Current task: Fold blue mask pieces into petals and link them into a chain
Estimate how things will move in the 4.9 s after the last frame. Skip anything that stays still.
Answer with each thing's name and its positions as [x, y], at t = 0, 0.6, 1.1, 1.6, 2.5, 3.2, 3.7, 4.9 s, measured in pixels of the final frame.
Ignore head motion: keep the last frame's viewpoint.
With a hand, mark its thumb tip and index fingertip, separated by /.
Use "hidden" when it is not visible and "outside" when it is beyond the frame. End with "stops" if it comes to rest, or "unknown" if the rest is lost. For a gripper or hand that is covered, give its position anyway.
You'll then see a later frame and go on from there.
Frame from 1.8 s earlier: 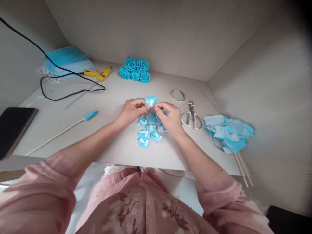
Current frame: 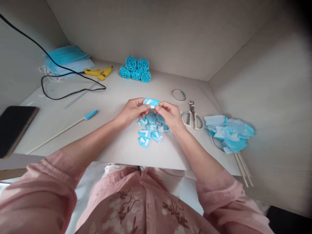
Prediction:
right hand: [155, 106]/[156, 112] [156, 104]/[157, 111] [157, 104]/[159, 111] [156, 107]/[153, 107] [157, 110]/[153, 110] [154, 108]/[151, 107] [156, 108]/[153, 109] [158, 102]/[155, 107]

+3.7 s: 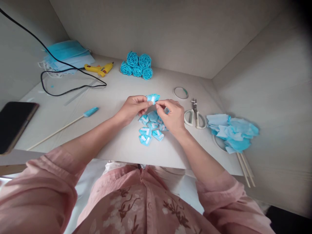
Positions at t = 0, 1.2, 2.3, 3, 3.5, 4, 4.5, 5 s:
right hand: [158, 105]/[154, 107] [160, 100]/[157, 105] [157, 104]/[161, 109] [156, 105]/[154, 105] stops

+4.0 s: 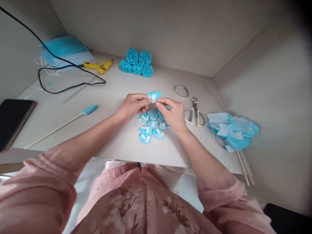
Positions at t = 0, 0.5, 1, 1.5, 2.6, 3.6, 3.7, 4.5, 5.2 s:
blue petal chain: [154, 96] [154, 96] [154, 95] [154, 95] [143, 83] [170, 82] [171, 82] stops
left hand: [155, 101]/[147, 107] [155, 101]/[147, 107] [154, 101]/[146, 107] [155, 101]/[147, 107] [140, 87]/[138, 92] [153, 101]/[155, 101] [155, 103]/[156, 103] [154, 105]/[156, 105] [103, 82]/[101, 84]
right hand: [157, 103]/[154, 103] [158, 104]/[153, 104] [157, 103]/[153, 105] [160, 103]/[156, 105] [165, 94]/[159, 94] [174, 86]/[172, 90] [175, 85]/[173, 89] [180, 82]/[177, 88] [178, 83]/[176, 88]

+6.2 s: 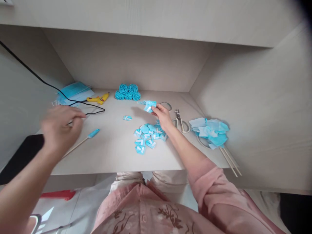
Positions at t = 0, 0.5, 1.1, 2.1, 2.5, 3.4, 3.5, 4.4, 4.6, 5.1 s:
blue petal chain: [149, 105] [145, 109] [145, 110] [142, 111] [142, 109] [145, 111] [145, 110] [145, 112] stops
right hand: [151, 107]/[151, 108] [146, 110]/[146, 111] [145, 113]/[145, 111] [146, 110]/[144, 116] [142, 115]/[145, 118] [144, 115]/[145, 117] [143, 115]/[145, 117] [145, 117]/[146, 119] stops

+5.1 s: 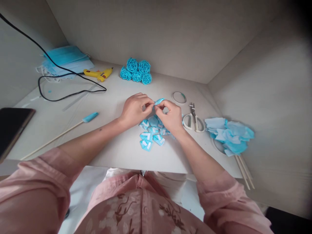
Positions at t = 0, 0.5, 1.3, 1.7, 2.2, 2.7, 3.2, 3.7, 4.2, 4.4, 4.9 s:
blue petal chain: [158, 102] [158, 102] [161, 96] [155, 97] [154, 98] [153, 97] [152, 97] [153, 97] [157, 101] stops
left hand: [152, 104]/[154, 108] [151, 104]/[152, 109] [155, 94]/[155, 110] [156, 99]/[147, 103] [155, 100]/[149, 104] [152, 99]/[146, 103] [153, 98]/[146, 102] [155, 98]/[147, 104] [150, 96]/[147, 106] [153, 103]/[155, 105] [151, 104]/[154, 107]
right hand: [156, 107]/[157, 110] [156, 108]/[156, 111] [158, 101]/[159, 105] [153, 107]/[154, 111] [152, 107]/[156, 111] [153, 104]/[155, 110] [151, 107]/[152, 109] [152, 106]/[152, 110] [155, 104]/[156, 108] stops

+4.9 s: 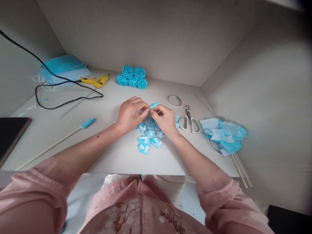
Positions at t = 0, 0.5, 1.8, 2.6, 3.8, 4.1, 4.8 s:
blue petal chain: [154, 105] [153, 106] [156, 98] [114, 84] [125, 103] [126, 104] [129, 105]
left hand: [147, 109]/[149, 112] [146, 109]/[149, 112] [79, 100]/[81, 90] [109, 83]/[111, 86] [120, 98]/[128, 107] [122, 102]/[131, 109] [124, 104]/[134, 112]
right hand: [150, 111]/[150, 114] [150, 111]/[150, 114] [157, 104]/[158, 107] [154, 105]/[150, 99] [142, 120]/[139, 117] [140, 120]/[139, 114] [142, 119]/[139, 113]

